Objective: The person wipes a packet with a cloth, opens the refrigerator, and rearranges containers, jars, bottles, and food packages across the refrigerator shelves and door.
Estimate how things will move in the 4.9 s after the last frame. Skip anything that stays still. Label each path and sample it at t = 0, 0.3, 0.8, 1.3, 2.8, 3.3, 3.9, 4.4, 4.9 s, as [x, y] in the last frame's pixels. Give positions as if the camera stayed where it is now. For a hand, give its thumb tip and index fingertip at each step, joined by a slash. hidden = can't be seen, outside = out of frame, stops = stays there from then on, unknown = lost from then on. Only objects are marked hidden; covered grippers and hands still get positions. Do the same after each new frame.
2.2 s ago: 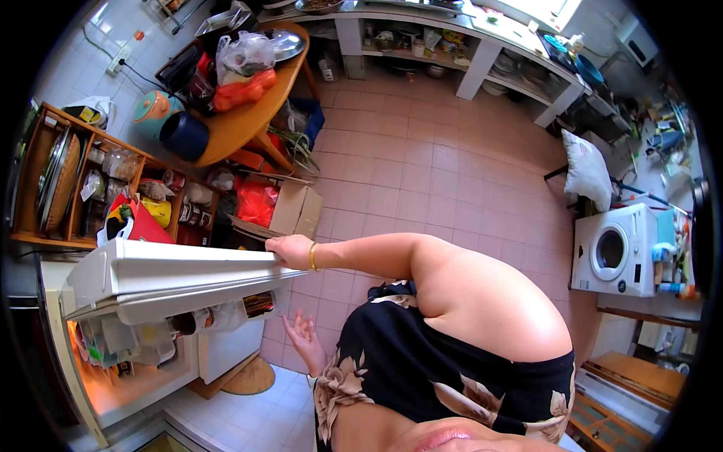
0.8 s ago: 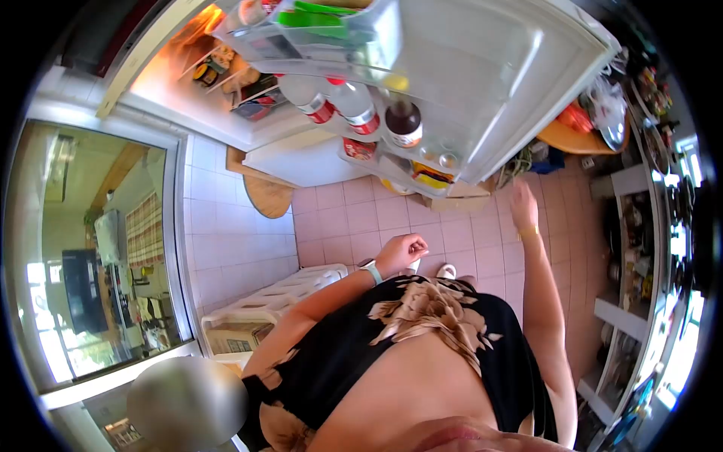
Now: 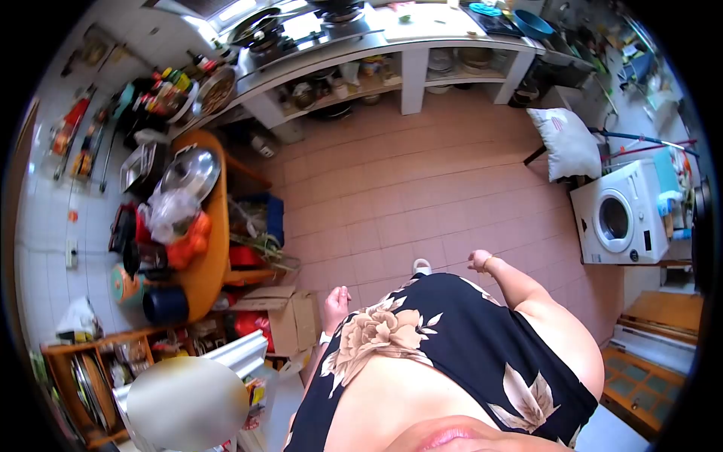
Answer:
white packet with blue label: hidden [444, 26] [444, 26] [444, 26] [448, 17] [443, 14] [445, 7] stops
turquoise cloth: [485, 9] [485, 9] [485, 9] [485, 9] [485, 9] [484, 8] outside [437, 3] [438, 11]
left hand: [343, 287]/[346, 300] [362, 239]/[363, 253] [395, 111]/[394, 116] [423, 83]/[422, 82] [420, 25]/[409, 19] [439, 15]/[438, 17] [440, 7]/[442, 10] outside/[440, 5] [441, 5]/[435, 7]
right hand: [467, 269]/[469, 261] [486, 217]/[488, 212] [493, 201]/[496, 201] [510, 106]/[513, 105] [447, 20]/[449, 21] [471, 9]/[470, 6] outside [439, 4]/[435, 0] [438, 6]/[436, 8]

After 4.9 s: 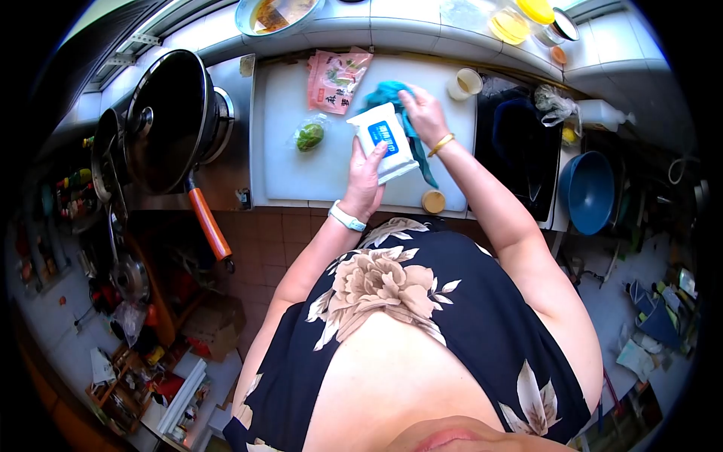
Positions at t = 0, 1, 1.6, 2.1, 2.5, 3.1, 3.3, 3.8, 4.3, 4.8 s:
white packet with blue label: [383, 142] [341, 127] [365, 167] [325, 137] [349, 176] [333, 173] [310, 201] [290, 273] [263, 355] [256, 416]
green vegetable in clear plastic wrap: [308, 136] [308, 136] [308, 136] [308, 136] [308, 136] [308, 136] [308, 136] [301, 138] [271, 285] [257, 370]
turquoise cloth: [395, 104] [365, 128] [367, 131] [352, 137] [357, 133] [382, 124] [401, 120] [416, 110] [416, 110] hidden
left hand: [381, 141]/[375, 122] [338, 136]/[353, 123] [377, 160]/[370, 146] [325, 140]/[321, 126] [329, 154]/[364, 138] [310, 157]/[337, 141] [291, 191]/[313, 173] [287, 264]/[298, 249] [270, 341]/[272, 325] [261, 398]/[256, 389]
right hand: [400, 93]/[397, 88] [366, 166]/[361, 142] [355, 146]/[355, 128] [348, 142]/[346, 125] [355, 143]/[356, 125] [370, 120]/[381, 110] [386, 118]/[387, 93] [308, 142]/[295, 134] [252, 275]/[263, 291] [247, 395]/[248, 390]

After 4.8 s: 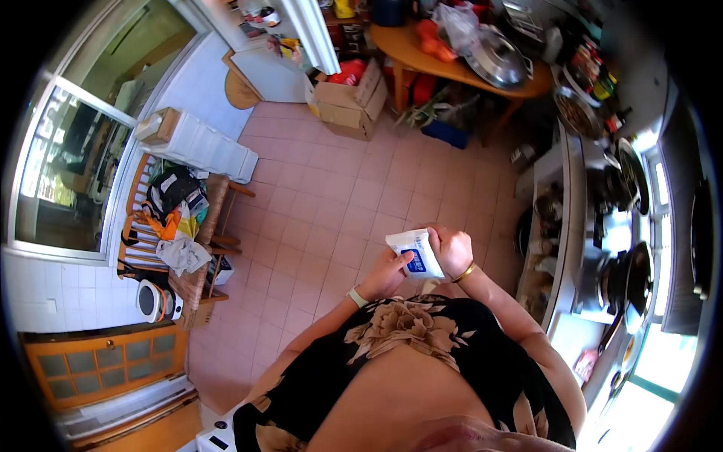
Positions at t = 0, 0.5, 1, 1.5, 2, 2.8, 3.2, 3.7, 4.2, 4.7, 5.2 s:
white packet with blue label: [415, 254] [305, 184] [233, 139] [218, 93] [224, 67] [235, 48] [231, 54] [228, 55] [230, 49] [218, 57] [217, 57]
green vegetable in clear plastic wrap: [457, 264] [319, 171] [235, 122] [275, 15] [277, 18] [285, 19] [287, 19] [281, 17] stops
left hand: [411, 252]/[417, 238] [295, 181]/[305, 175] [221, 135]/[233, 133] [211, 89]/[220, 90] [220, 67]/[226, 65] [232, 51]/[237, 47] [229, 52]/[234, 55] [225, 54]/[229, 57] [227, 56]/[232, 55] [215, 54]/[226, 50] [215, 56]/[221, 58]
right hand: [428, 229]/[428, 230] [306, 150]/[317, 155] [234, 131]/[228, 118] [269, 19]/[275, 9] [273, 22]/[277, 12] [280, 19]/[288, 13] [283, 19]/[289, 14] [276, 22]/[279, 14] [223, 53]/[232, 48] [219, 58]/[225, 57] [222, 49]/[225, 49]

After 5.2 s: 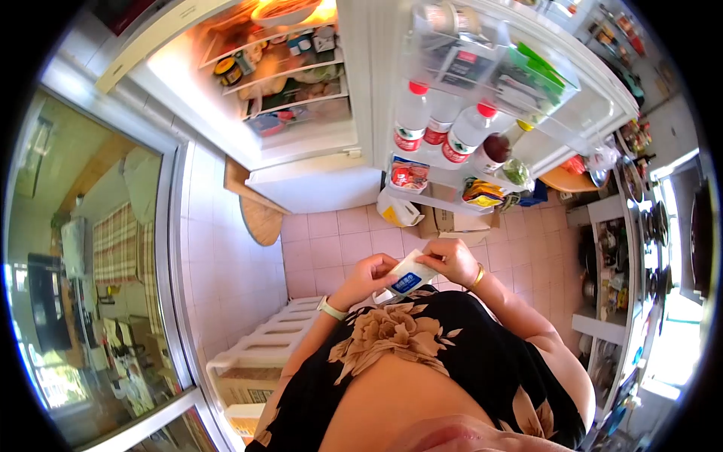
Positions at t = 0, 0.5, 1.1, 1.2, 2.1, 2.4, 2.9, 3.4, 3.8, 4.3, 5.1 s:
white refrigerator door: [497, 111] [497, 111] [493, 113] [489, 110] [493, 151] [496, 165] [485, 125] [476, 104] [466, 87] stops
white packet with blue label: [409, 277] [385, 270] [366, 288] [366, 290] [442, 307] [397, 330] [355, 334] [351, 244] [333, 186] [247, 157] [239, 146]
dark jar with yellow lid: [227, 71] [227, 71] [227, 71] [227, 71] [227, 71] [227, 71] [227, 71] [227, 71] [227, 71] [227, 71] [213, 93]
left hand: [396, 273]/[400, 268] [385, 266]/[387, 260] [362, 286]/[362, 281] [362, 288]/[362, 282] [442, 309]/[437, 301] [395, 334]/[392, 326] [348, 335]/[348, 327] [346, 243]/[345, 240] [329, 184]/[328, 182] [248, 152]/[250, 153] [233, 145]/[234, 148]
right hand: [419, 259]/[433, 260] [585, 174]/[577, 166] [599, 131]/[594, 126] [599, 129]/[593, 124] [582, 225]/[574, 212] [579, 234]/[575, 228] [597, 180]/[591, 171] [582, 169]/[582, 163] [462, 225]/[458, 225] [258, 103]/[255, 93] [218, 87]/[219, 75]

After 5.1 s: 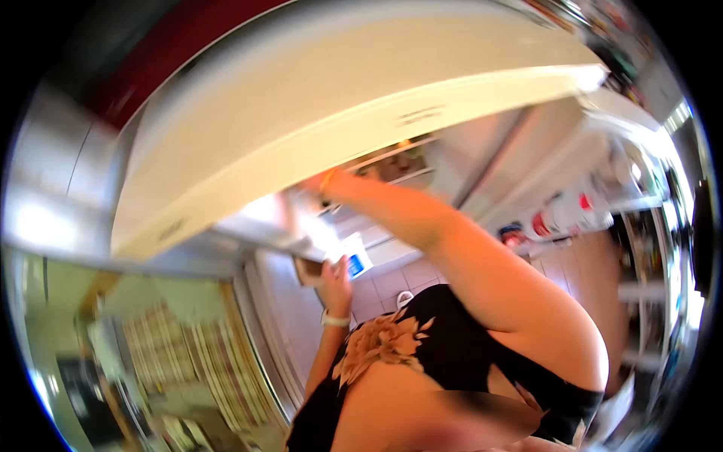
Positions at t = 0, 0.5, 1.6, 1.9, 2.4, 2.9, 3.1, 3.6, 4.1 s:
white packet with blue label: [350, 258] [365, 272] [490, 279] [487, 280] [486, 280] [402, 279] [356, 289] [360, 261] [372, 266]
dark jar with yellow lid: [306, 199] [310, 230] [654, 169] [655, 167] [661, 170] stops
left hand: [344, 259]/[341, 260] [366, 259]/[368, 257] [523, 276]/[516, 271] [519, 275]/[513, 273] [509, 278]/[502, 273] [409, 278]/[402, 273] [362, 284]/[359, 279] [371, 258]/[369, 254] [382, 263]/[377, 258]
right hand: [289, 182]/[283, 164] [315, 248]/[305, 218] [654, 177]/[665, 155] [655, 175]/[665, 157] [643, 270]/[652, 256] [409, 221]/[391, 208] [345, 228]/[329, 212] [400, 212]/[392, 183] [404, 223]/[398, 191]

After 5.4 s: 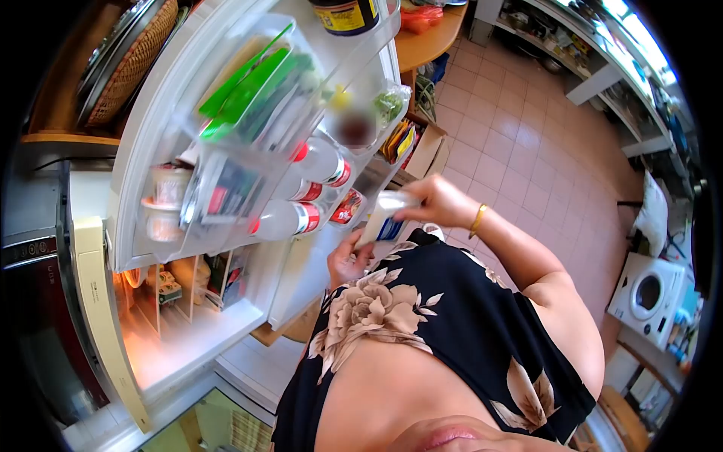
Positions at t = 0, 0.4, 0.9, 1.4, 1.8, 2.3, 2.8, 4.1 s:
white refrigerator door: [271, 141] [271, 141] [271, 141] [278, 143] [292, 148] [316, 112] [370, 155] [203, 273]
white packet with blue label: [386, 219] [378, 87] hidden hidden hidden [368, 145] [368, 145] hidden
left hand: [369, 243]/[364, 232] [372, 226]/[366, 214] [375, 239]/[369, 227] [366, 248]/[358, 240] [365, 243]/[355, 233] [445, 240]/[434, 238] [482, 274]/[471, 275] [478, 300]/[477, 303]
right hand: [398, 220]/[399, 205] [390, 73]/[386, 56] [354, 101]/[337, 107] [398, 13]/[387, 7] [390, 9]/[379, 9] [421, 47]/[411, 42] [498, 153]/[488, 145] [252, 355]/[249, 353]

